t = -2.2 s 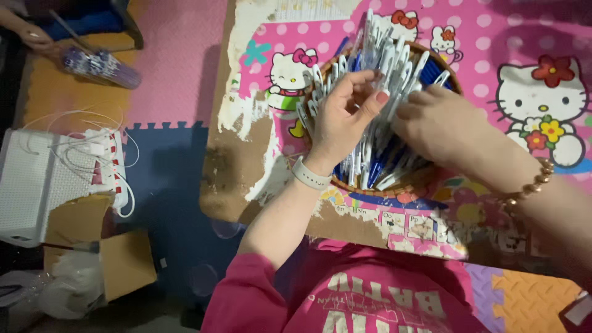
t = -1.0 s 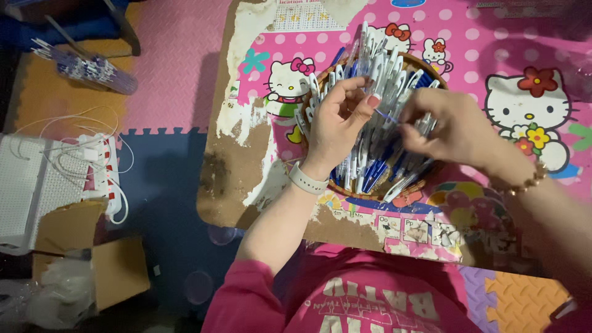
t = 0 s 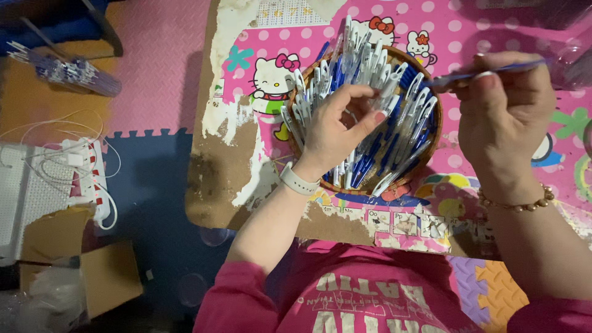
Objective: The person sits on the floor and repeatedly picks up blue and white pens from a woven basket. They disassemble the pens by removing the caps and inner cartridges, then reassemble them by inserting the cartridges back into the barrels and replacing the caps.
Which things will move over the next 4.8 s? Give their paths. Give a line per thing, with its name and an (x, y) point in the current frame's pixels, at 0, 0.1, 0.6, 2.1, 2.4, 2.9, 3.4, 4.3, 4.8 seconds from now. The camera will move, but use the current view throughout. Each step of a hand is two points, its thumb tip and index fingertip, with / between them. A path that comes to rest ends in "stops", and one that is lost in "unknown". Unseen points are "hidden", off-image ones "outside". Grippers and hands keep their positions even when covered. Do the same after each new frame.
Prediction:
clear pen barrel with white clip: (379, 104) (383, 107) (385, 109) (366, 97) (364, 94) (363, 95) (365, 97) (362, 92) (366, 91)
left hand: (381, 116)/(376, 99) (385, 119)/(380, 100) (386, 120)/(383, 101) (371, 103)/(362, 85) stops
right hand: (481, 75)/(480, 64) (489, 73)/(486, 62) (489, 79)/(489, 68) (397, 137)/(386, 132) (402, 145)/(388, 142) (410, 156)/(383, 144) (388, 144)/(380, 136) (402, 125)/(404, 121) (390, 124)/(389, 125)

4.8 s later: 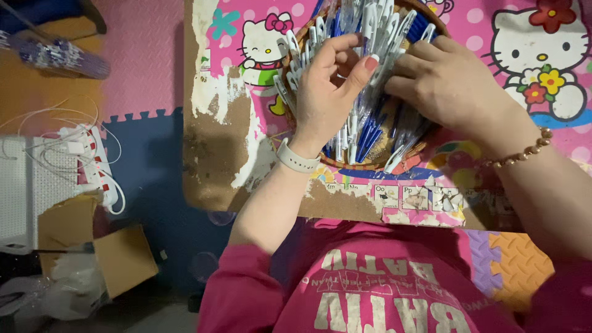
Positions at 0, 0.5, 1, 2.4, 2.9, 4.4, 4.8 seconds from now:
clear pen barrel with white clip: (366, 51) (394, 74) (395, 77) (401, 88) (397, 93) stops
short blue pen cap piece: hidden (459, 36) (450, 39) (472, 33) (445, 49) stops
left hand: (371, 63)/(361, 44) (395, 87)/(391, 66) (397, 88)/(398, 66) (399, 96)/(406, 73) (401, 102)/(407, 74) (396, 92)/(409, 86) (395, 91)/(409, 86)
right hand: (396, 89)/(395, 89) (449, 56)/(463, 31) (449, 52)/(443, 31) (484, 29)/(478, 11) (448, 46)/(470, 39) (464, 39)/(466, 33) (451, 46)/(457, 46)

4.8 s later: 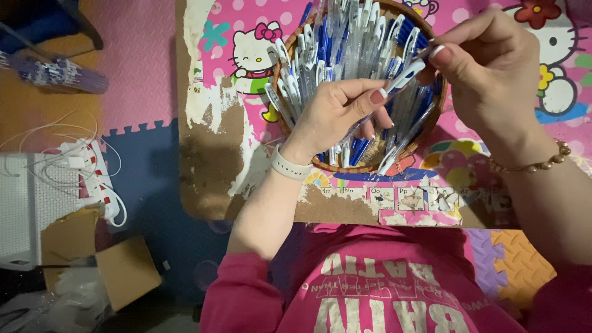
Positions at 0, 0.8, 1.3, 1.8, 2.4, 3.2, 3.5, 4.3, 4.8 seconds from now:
short blue pen cap piece: (428, 51) (435, 56) (426, 57) (421, 60) (425, 66) (425, 69) (425, 70) (424, 59) (423, 57)
left hand: (382, 95)/(396, 89) (383, 99)/(398, 91) (381, 97)/(395, 89) (381, 98)/(393, 93) (384, 103)/(399, 96) (385, 107)/(399, 95) (384, 108)/(399, 98) (384, 113)/(399, 92) (384, 117)/(397, 88)
right hand: (434, 49)/(441, 48) (450, 42)/(453, 47) (430, 54)/(432, 52) (423, 57)/(423, 60) (424, 64)/(428, 68) (428, 64)/(433, 69) (426, 68)/(434, 74) (430, 52)/(433, 59) (431, 52)/(430, 50)

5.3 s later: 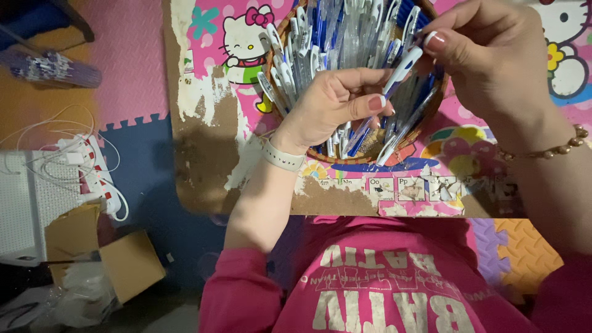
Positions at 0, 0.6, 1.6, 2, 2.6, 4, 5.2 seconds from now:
clear pen barrel with white clip: (385, 93) (381, 91) (381, 81) (380, 86) (380, 86) hidden hidden
clear pen with white clip: (401, 135) (401, 135) (401, 135) (401, 135) (398, 121) (369, 59) (223, 28)
left hand: (383, 106)/(397, 77) (380, 99)/(393, 73) (371, 75)/(391, 45) (355, 64)/(375, 45) (373, 73)/(390, 58) (360, 59)/(359, 37) (224, 34)/(226, 21)

